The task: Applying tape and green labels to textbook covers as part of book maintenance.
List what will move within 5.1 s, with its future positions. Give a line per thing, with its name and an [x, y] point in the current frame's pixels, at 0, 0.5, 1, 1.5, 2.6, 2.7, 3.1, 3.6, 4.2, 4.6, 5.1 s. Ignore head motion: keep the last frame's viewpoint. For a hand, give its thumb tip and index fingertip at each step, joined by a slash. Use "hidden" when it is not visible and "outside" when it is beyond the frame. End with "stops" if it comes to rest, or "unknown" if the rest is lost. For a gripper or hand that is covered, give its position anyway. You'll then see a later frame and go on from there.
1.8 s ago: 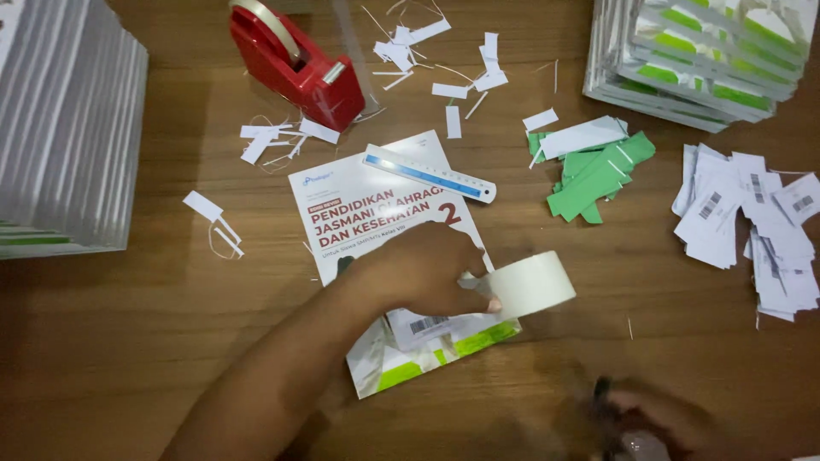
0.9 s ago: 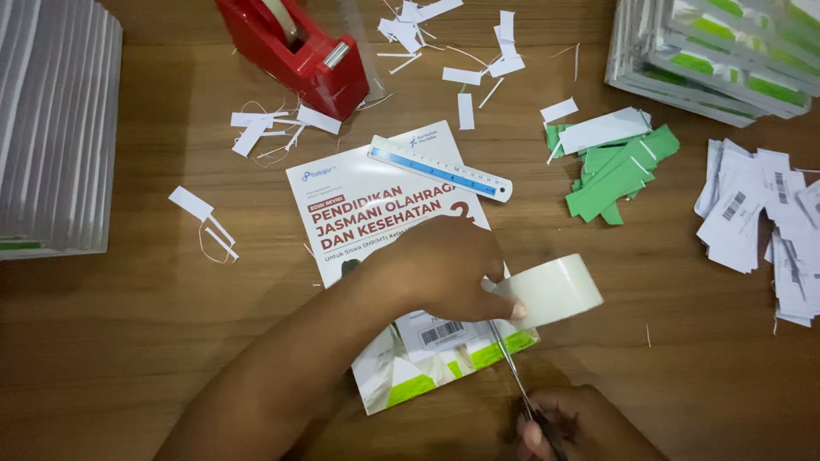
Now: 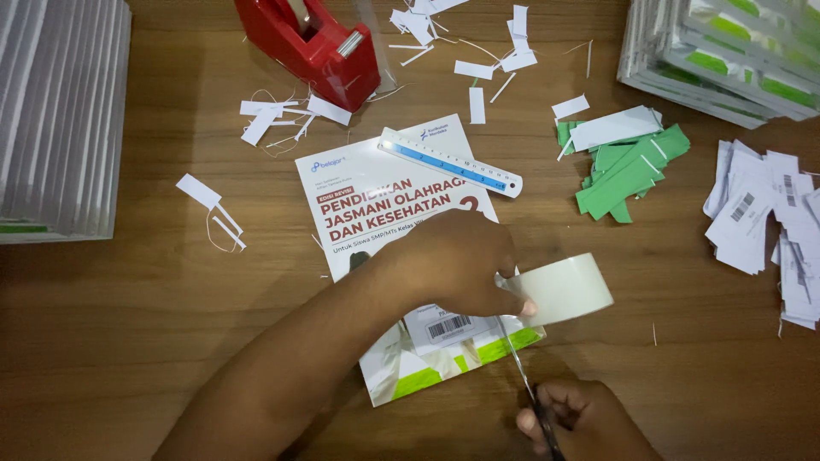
roll of clear packing tape: [561, 289] [570, 271] [455, 178] [451, 198] [523, 109] [528, 108] [538, 108] stops
black-handled scissors: [529, 388] [530, 375] [537, 365] [604, 313] [532, 75] [538, 71] [549, 76] stops
white sports textbook with barcode and green label: [416, 259] [416, 259] [416, 259] [416, 259] [408, 259] [411, 258] [415, 252] [402, 251] [403, 246] stops
left hand: [522, 311]/[499, 285] [524, 291]/[557, 259] [459, 229]/[455, 186] [449, 256]/[448, 236] [387, 243]/[371, 202] [377, 301]/[352, 231] [360, 370]/[336, 255] [383, 382]/[339, 254] [410, 407]/[387, 280] [411, 397]/[386, 287] [390, 383]/[368, 287]
right hand: [523, 424]/[539, 430] [533, 417]/[531, 416] [558, 406]/[542, 418] [616, 384]/[612, 318] [564, 113]/[574, 109] [540, 112]/[551, 91] [318, 336]/[335, 219] [482, 293]/[475, 184] [462, 370]/[453, 278] [462, 370]/[462, 325] [485, 355]/[481, 349]

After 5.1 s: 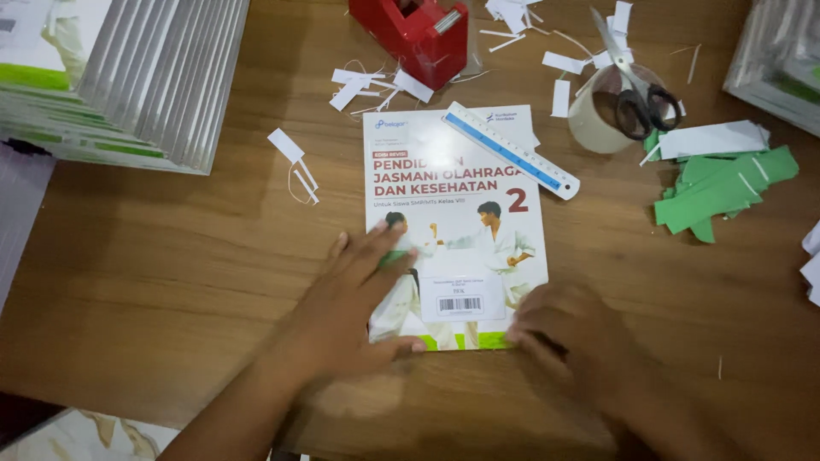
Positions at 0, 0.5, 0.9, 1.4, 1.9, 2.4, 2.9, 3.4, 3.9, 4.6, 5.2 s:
white sports textbook with barcode and green label: [456, 227] [456, 227] [456, 227] [456, 227] [449, 227] [460, 223] [463, 211] [491, 218] [422, 119] outside outside
left hand: [421, 348]/[414, 255] [413, 357]/[401, 233] [408, 352]/[398, 233] [413, 356]/[406, 233] [413, 285]/[348, 214] [414, 280]/[396, 196] [396, 337]/[370, 215] [336, 310]/[304, 229] [21, 146]/[32, 131] outside outside
right hand: [517, 342]/[514, 334] [445, 320]/[467, 306] [406, 276]/[429, 274] [509, 302]/[534, 305] [497, 368]/[531, 327] [507, 376]/[518, 311] [540, 317]/[532, 263] [508, 333]/[539, 275] [434, 213]/[449, 164] outside outside

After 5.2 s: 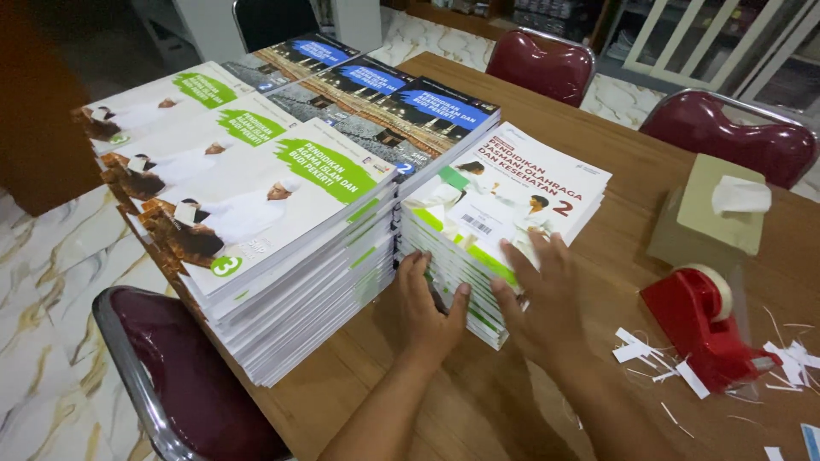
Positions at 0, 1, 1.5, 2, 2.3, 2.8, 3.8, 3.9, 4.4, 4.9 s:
left hand: [466, 282]/[431, 254] [520, 387]/[506, 343] outside outside outside outside outside outside outside outside
right hand: [493, 285]/[509, 243] outside outside outside outside outside outside outside outside outside

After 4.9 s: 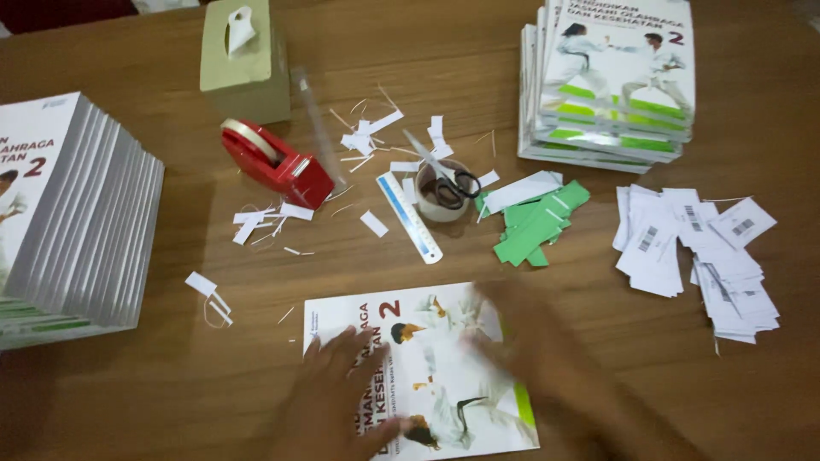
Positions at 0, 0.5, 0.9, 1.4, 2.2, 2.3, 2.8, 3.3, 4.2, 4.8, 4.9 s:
black-handled scissors: [439, 170] [439, 170] [439, 170] [439, 170] [439, 170] [439, 170] [438, 163] [444, 170] [363, 193] [355, 185] [353, 182]
white sports textbook: [416, 374] [412, 348] stops
green paper label strip: hidden hidden [536, 223] [540, 215] [517, 227] [519, 226] [367, 182] [257, 162] [268, 164] [275, 168] [277, 168]
left hand: [405, 424]/[387, 347] [522, 252]/[520, 230] [521, 241]/[520, 226] [520, 222]/[521, 220] [539, 242]/[522, 214] [536, 237]/[527, 228] [395, 181]/[361, 161] [282, 137]/[275, 139] [306, 154]/[312, 149] [318, 160]/[317, 160] [318, 160]/[318, 159]
right hand: [489, 332]/[481, 293] [539, 232]/[552, 208] [549, 226]/[558, 217] [559, 213]/[562, 210] [549, 240]/[550, 229] [548, 238]/[549, 232] [449, 193]/[459, 187] [443, 183]/[457, 179] [340, 252]/[352, 230] [334, 247]/[350, 239] [331, 246]/[347, 238]

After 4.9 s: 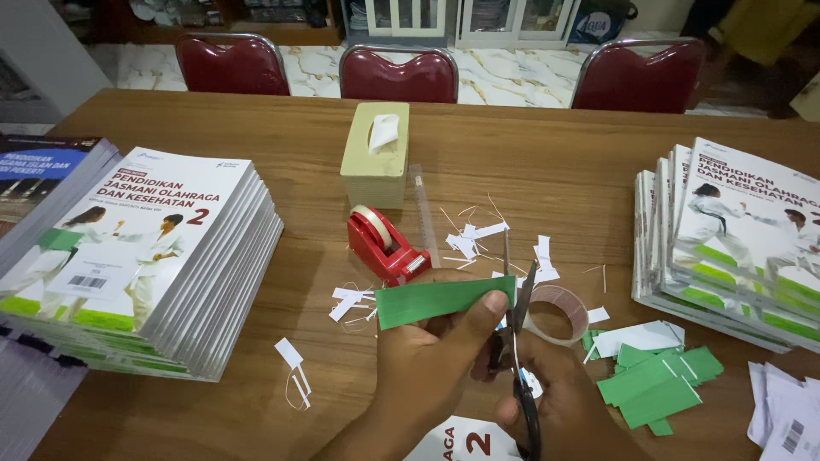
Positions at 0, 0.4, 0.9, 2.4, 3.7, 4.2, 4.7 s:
black-handled scissors: [512, 329] [513, 328] [513, 326] [436, 359] [435, 353] stops
blue and silver ruler: [519, 368] [519, 368] [519, 368] [519, 368] [542, 382] outside outside
green paper label strip: [445, 300] [444, 301] [441, 302] outside outside outside outside
left hand: [492, 305]/[486, 299] [492, 308]/[482, 299] [490, 310]/[483, 298] outside outside outside outside
right hand: [500, 411]/[482, 377] [494, 409]/[487, 380] [479, 396]/[492, 389] [465, 395]/[474, 380] [577, 459]/[578, 395] outside outside

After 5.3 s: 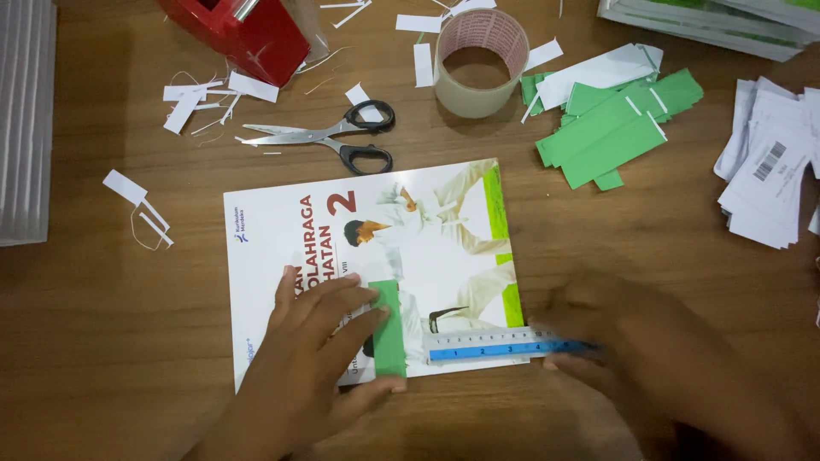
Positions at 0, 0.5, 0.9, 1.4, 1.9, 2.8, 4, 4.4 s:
blue and silver ruler: [515, 343] [516, 352] [516, 353] [519, 351] [518, 355] [513, 354] [514, 356] [481, 325]
green paper label strip: [387, 330] [427, 352] [433, 359] [432, 355] [430, 359] [424, 368] [424, 374] [428, 386]
left hand: [407, 391]/[386, 318] [440, 412]/[428, 340] [439, 408]/[430, 346] [432, 398]/[431, 339] [433, 402]/[428, 337] [431, 418]/[424, 343] [430, 426]/[422, 346] [431, 437]/[423, 356]
right hand: [564, 370]/[534, 325] [569, 376]/[542, 326] [568, 379]/[540, 336] [567, 377]/[538, 337] [570, 377]/[539, 338] [568, 380]/[539, 343] [569, 377]/[545, 340] [537, 332]/[487, 279]

